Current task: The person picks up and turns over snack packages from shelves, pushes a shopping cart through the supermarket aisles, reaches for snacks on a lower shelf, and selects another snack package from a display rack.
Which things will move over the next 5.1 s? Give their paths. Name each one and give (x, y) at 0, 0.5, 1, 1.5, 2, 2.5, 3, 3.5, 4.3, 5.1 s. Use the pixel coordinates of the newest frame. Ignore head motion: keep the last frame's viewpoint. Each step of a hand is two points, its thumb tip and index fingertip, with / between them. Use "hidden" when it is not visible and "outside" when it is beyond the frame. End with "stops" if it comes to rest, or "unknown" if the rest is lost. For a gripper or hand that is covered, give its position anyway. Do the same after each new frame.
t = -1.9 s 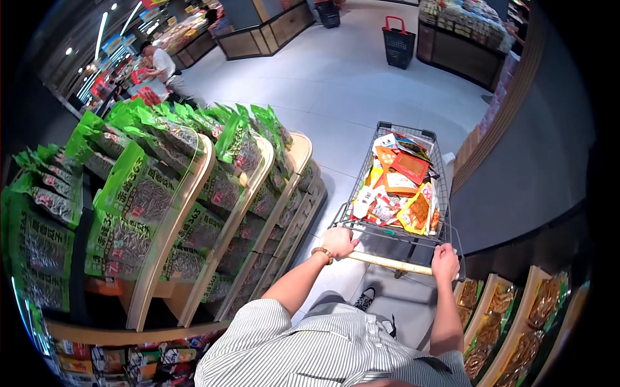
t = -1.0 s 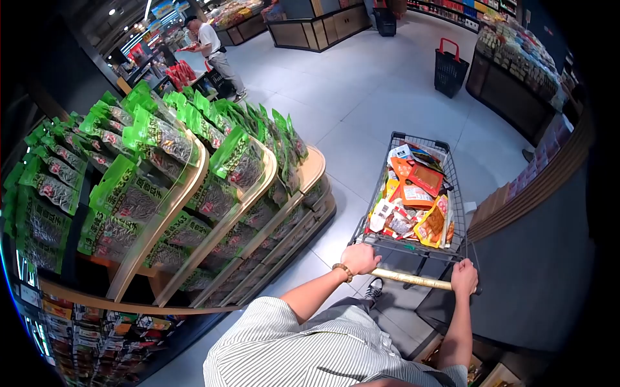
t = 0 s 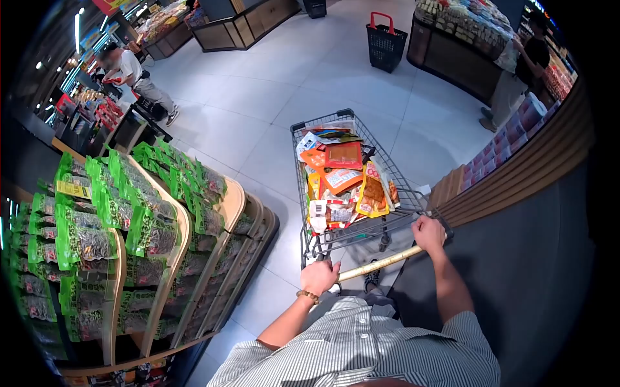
wire shopping cart filled with snacks: (349, 189) (368, 168) (365, 157) (365, 141) (367, 131) (387, 116) (392, 121) (405, 132) (440, 149) (484, 199)
left hand: (340, 264)/(330, 272) (363, 244)/(353, 255) (378, 225)/(369, 237) (393, 205)/(388, 217) (409, 190)/(405, 204) (431, 176)/(429, 193) (448, 170)/(450, 185) (468, 166)/(470, 179) (502, 148)/(496, 169) (525, 158)/(524, 179)
right hand: (414, 226)/(419, 226) (428, 196)/(432, 195) (431, 173)/(434, 171) (431, 151)/(433, 150) (431, 138)/(433, 138) (441, 123)/(442, 123) (443, 117)/(444, 116) (444, 110)/(445, 108) (447, 101)/(447, 99) (461, 109)/(459, 107)

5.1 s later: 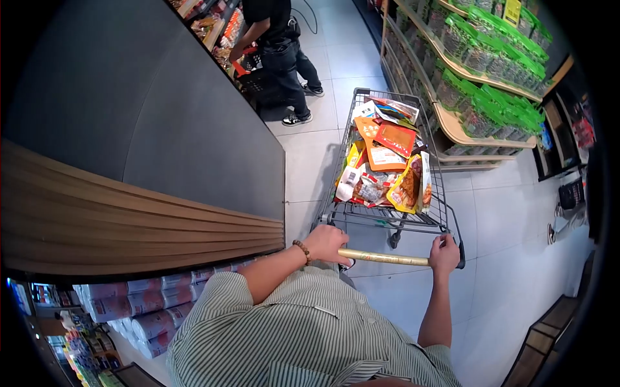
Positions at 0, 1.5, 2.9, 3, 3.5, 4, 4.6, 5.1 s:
wire shopping cart filled with snacks: (386, 169) (372, 59) (358, 5) (356, 3) outside outside outside outside
left hand: (354, 264)/(342, 247) (355, 108)/(338, 100) (340, 18)/(336, 24) (338, 15)/(334, 22) (332, 4)/(329, 10) outside/(323, 2) outside outside
right hand: (440, 236)/(441, 240) (423, 98)/(426, 101) (394, 22)/(397, 24) (391, 18)/(394, 20) (381, 6)/(384, 8) outside outside outside

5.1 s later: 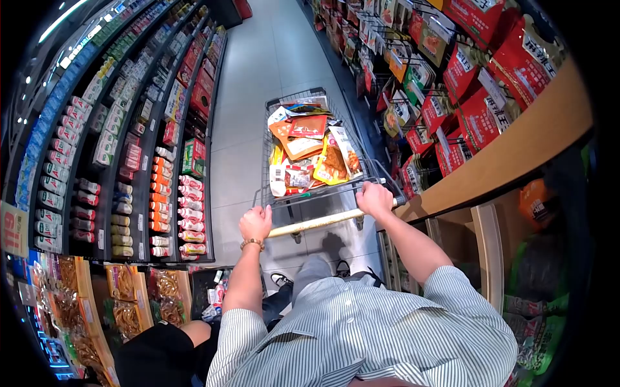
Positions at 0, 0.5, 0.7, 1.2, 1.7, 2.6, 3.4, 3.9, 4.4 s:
wire shopping cart filled with snacks: (312, 158) (294, 117) (289, 102) (279, 80) (274, 63) (269, 45) (273, 41) (295, 35) (309, 40)
left hand: (268, 208)/(261, 218) (257, 158)/(250, 168) (253, 141)/(245, 150) (247, 109)/(238, 117) (241, 89)/(233, 96) (240, 68)/(232, 74) (246, 60)/(240, 64) (288, 44)/(284, 49) (298, 43)/(293, 46)
right hand: (358, 194)/(364, 194) (339, 146)/(344, 148) (330, 128)/(334, 131) (311, 97)/(315, 100) (299, 76)/(303, 78) (290, 53)/(293, 54) (294, 47)/(297, 49) (294, 41)/(296, 41) (308, 39)/(310, 38)

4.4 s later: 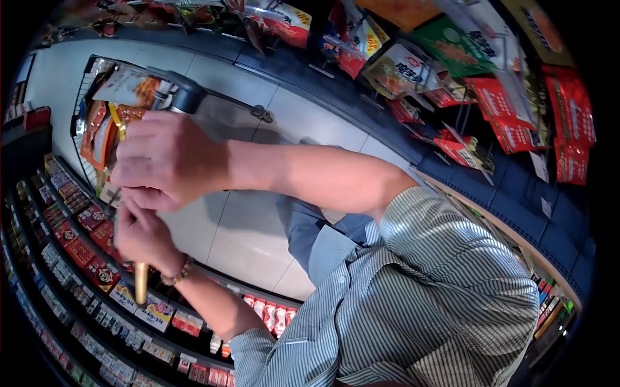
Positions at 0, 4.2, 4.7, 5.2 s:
wire shopping cart filled with snacks: (124, 131) (166, 133) hidden hidden
left hand: (130, 190)/(132, 197) (90, 235)/(83, 241) unknown
right hand: (139, 184)/(139, 180) (325, 92)/(330, 85) unknown

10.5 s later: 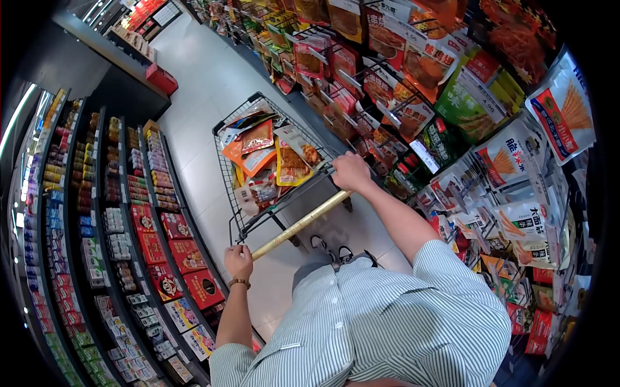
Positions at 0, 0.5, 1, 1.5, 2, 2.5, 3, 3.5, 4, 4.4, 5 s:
wire shopping cart filled with snacks: (269, 164) (267, 151) (253, 137) (240, 125) (234, 120) (234, 112) (239, 100) (241, 90) (244, 94) (244, 91) (242, 72)
red and white snack pouch with clear window: hidden hidden (317, 9) (317, 9) (317, 9) (317, 9) (317, 9) (317, 9) (317, 9) (318, 8) (303, 16)
left hand: (244, 248)/(244, 250) (238, 235)/(238, 239) (230, 219)/(229, 222) (221, 203)/(220, 205) (214, 192)/(214, 193) (210, 182)/(210, 184) (209, 173)/(210, 174) (203, 160)/(205, 161) (204, 150)/(206, 153) (209, 143)/(210, 144) (258, 101)/(260, 103)
right hand: (338, 175)/(339, 172) (331, 160)/(331, 157) (321, 150)/(320, 146) (309, 140)/(310, 137) (300, 131)/(303, 131) (291, 124)/(296, 124) (284, 117)/(289, 117) (277, 109)/(282, 107) (275, 80)/(277, 74) (322, 19)/(334, 18) (313, 20)/(312, 24)

